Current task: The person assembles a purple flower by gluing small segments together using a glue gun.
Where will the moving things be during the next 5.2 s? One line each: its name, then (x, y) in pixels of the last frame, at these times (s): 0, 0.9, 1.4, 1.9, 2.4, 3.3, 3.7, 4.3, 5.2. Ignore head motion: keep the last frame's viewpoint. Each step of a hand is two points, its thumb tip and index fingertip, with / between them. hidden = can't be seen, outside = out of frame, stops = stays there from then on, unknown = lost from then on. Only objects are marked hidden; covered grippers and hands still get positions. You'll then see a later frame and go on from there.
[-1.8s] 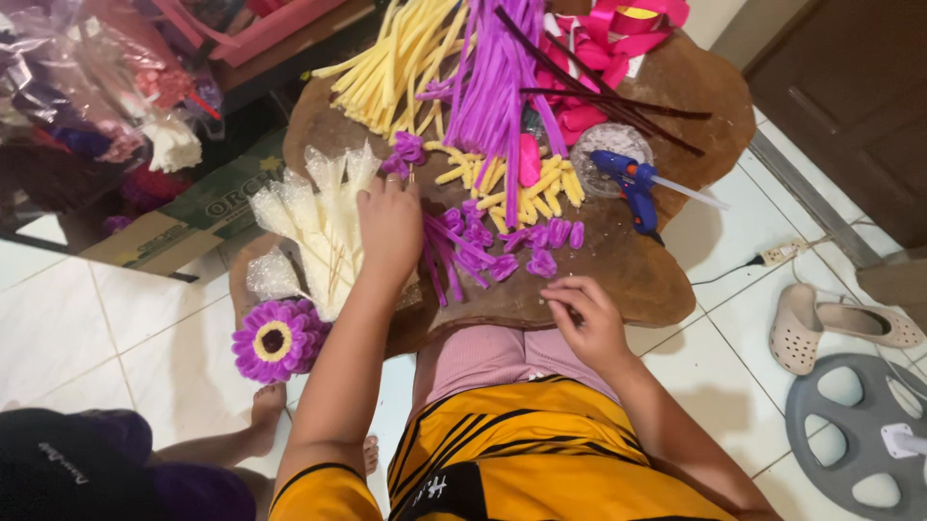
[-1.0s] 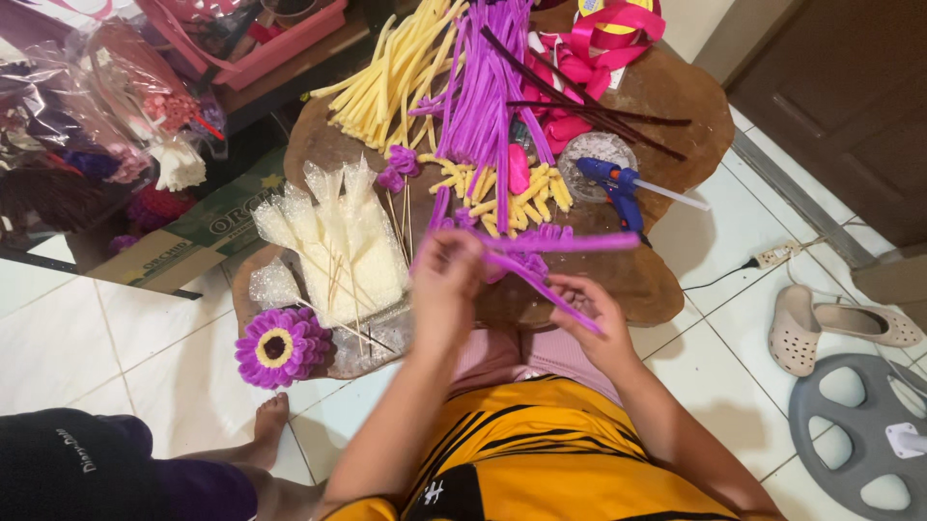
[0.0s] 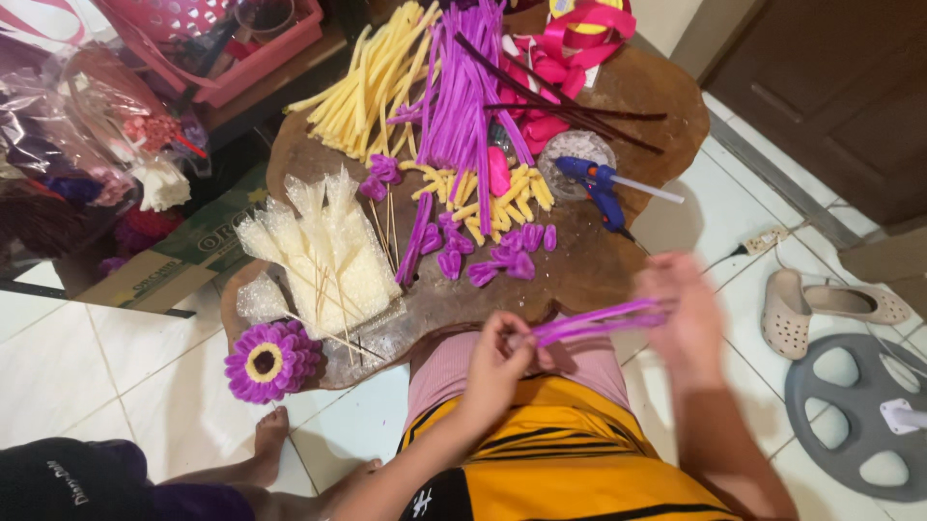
purple pipe cleaner: (597, 321) (545, 297) (613, 320) (571, 334) (557, 353) (556, 318) (541, 343) (508, 351) (547, 339)
left hand: (532, 340)/(525, 334) (509, 340)/(503, 336) (568, 372)/(562, 362) (561, 312)/(566, 304) (569, 325)/(563, 311) (551, 321)/(552, 315) (550, 344)/(546, 337) (550, 347)/(548, 347) (550, 344)/(551, 352)
right hand: (673, 271)/(657, 266) (767, 246)/(766, 245) (626, 305)/(608, 294) (564, 334)/(555, 308) (581, 329)/(580, 317) (559, 326)/(563, 319) (557, 346)/(557, 337) (557, 341)/(557, 336) (560, 333)/(563, 328)

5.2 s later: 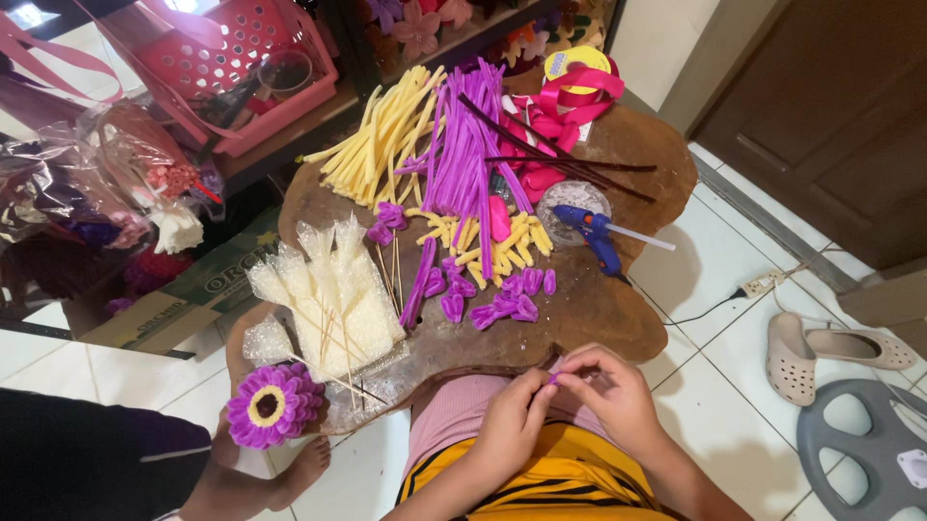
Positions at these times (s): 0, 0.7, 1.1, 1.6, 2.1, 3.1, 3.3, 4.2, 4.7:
purple pipe cleaner: (549, 382) (537, 372) (537, 378) (539, 383) (539, 380) (563, 316) stops
blue hot glue gun: (592, 227) (592, 227) (592, 227) (593, 228) (591, 226) (663, 305) (665, 309) (667, 310) (670, 267)
left hand: (553, 387)/(553, 395) (534, 376)/(539, 391) (535, 382)/(536, 399) (537, 384)/(540, 385) (538, 378)/(537, 391) (562, 314)/(569, 310) stops
right hand: (562, 377)/(564, 372) (636, 307)/(669, 279) (603, 275)/(630, 245) (594, 256)/(611, 235) (590, 251)/(606, 234) (643, 316)/(655, 305) (642, 320)/(653, 312) (642, 318)/(656, 313) (644, 274)/(646, 273)

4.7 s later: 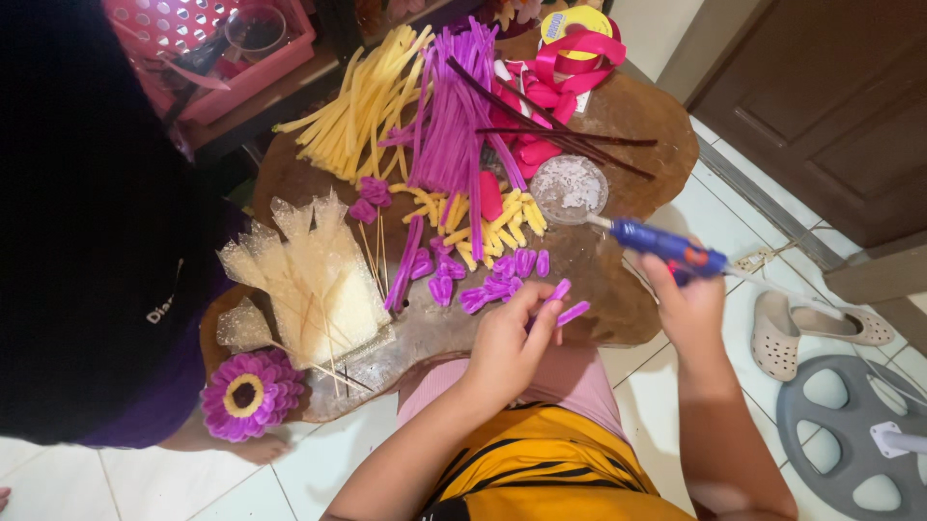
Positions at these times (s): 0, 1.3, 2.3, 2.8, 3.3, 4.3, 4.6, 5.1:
purple pipe cleaner: (562, 307) (536, 315) (545, 326) (551, 330) (551, 336) (555, 340) (552, 349) (552, 350)
blue hot glue gun: (674, 252) (592, 209) (598, 202) stops
left hand: (556, 305)/(567, 301) (525, 315)/(541, 308) (535, 330)/(547, 318) (540, 335)/(554, 327) (545, 343)/(555, 328) (550, 347)/(563, 335) (548, 342)/(571, 342) (552, 342)/(569, 347)
right hand: (644, 257)/(646, 256) (590, 247)/(613, 222) (604, 256)/(627, 231) (585, 304)/(581, 308) (557, 332)/(562, 335) (563, 334)/(564, 311) (558, 340)/(560, 317) (563, 335)/(560, 325)

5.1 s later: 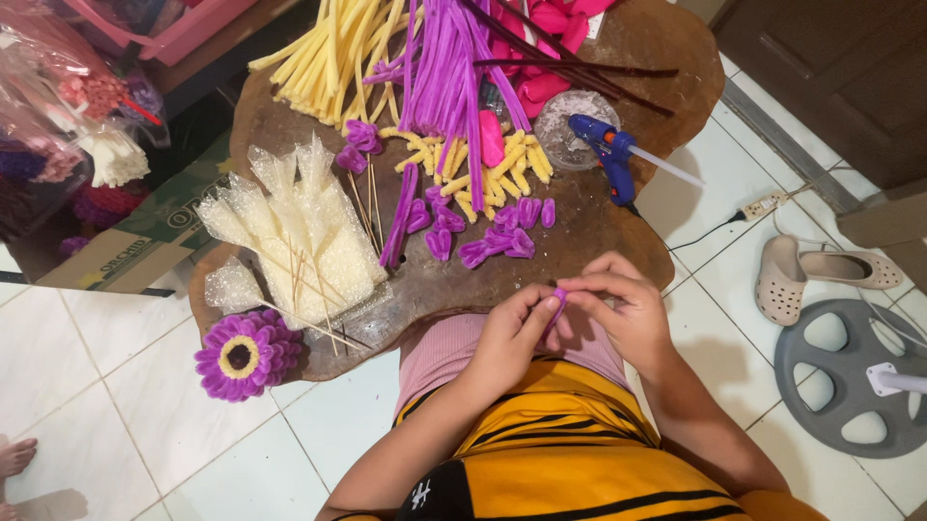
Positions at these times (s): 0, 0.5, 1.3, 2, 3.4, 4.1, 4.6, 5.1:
purple pipe cleaner: (556, 307) (560, 316) (554, 368) (523, 275) (534, 281) (517, 276) (521, 277) (538, 274)
left hand: (556, 299)/(574, 303) (554, 308)/(570, 320) (576, 320)/(601, 335) (488, 238)/(508, 228) (512, 242)/(525, 237) (485, 234)/(499, 228) stops
right hand: (568, 291)/(564, 281) (566, 307)/(567, 299) (588, 316)/(580, 311) (549, 313)/(563, 294) (545, 295)/(533, 325) (548, 324)/(541, 352) (541, 322)/(556, 297) (575, 305)/(582, 287)

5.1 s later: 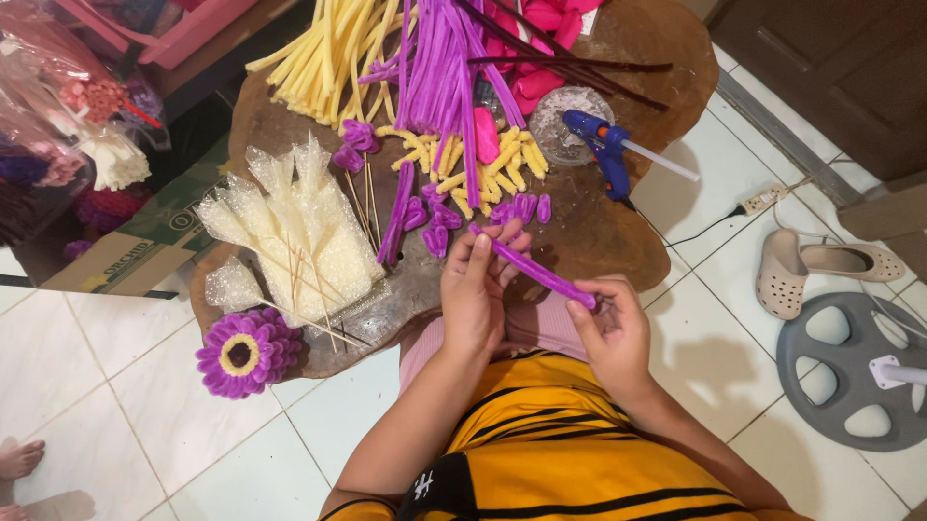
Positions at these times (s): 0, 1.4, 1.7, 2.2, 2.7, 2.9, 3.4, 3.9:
purple pipe cleaner: (533, 269) (519, 277) (526, 279) (525, 276) (522, 275) (529, 280) (540, 299) (534, 300)
left hand: (482, 237)/(495, 229) (474, 241)/(487, 234) (477, 239)/(491, 231) (480, 239)/(493, 231) (484, 242)/(498, 234) (488, 237)/(503, 230) (522, 246)/(538, 245) (501, 236)/(516, 232)
right hand: (571, 299)/(577, 282) (560, 323)/(562, 325) (558, 319)/(567, 298) (555, 316)/(561, 300) (557, 318)/(565, 307) (556, 330)/(567, 296) (555, 368)/(543, 358) (560, 384)/(577, 349)

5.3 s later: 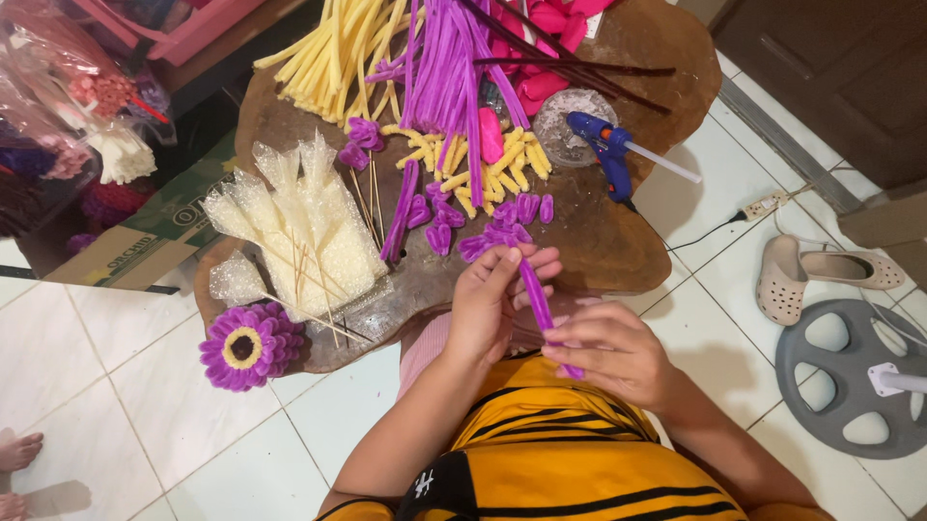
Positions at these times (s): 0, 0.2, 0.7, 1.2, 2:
purple pipe cleaner: (540, 308) (549, 306) (575, 320) (582, 327) (588, 330)
left hand: (516, 252)/(533, 249) (534, 263)/(551, 262) (565, 306)/(574, 300) (572, 313)/(584, 308) (575, 316)/(589, 312)
right hand: (554, 375)/(545, 353) (558, 380)/(553, 358) (570, 326)/(585, 315) (576, 325)/(592, 314) (589, 315)/(587, 288)

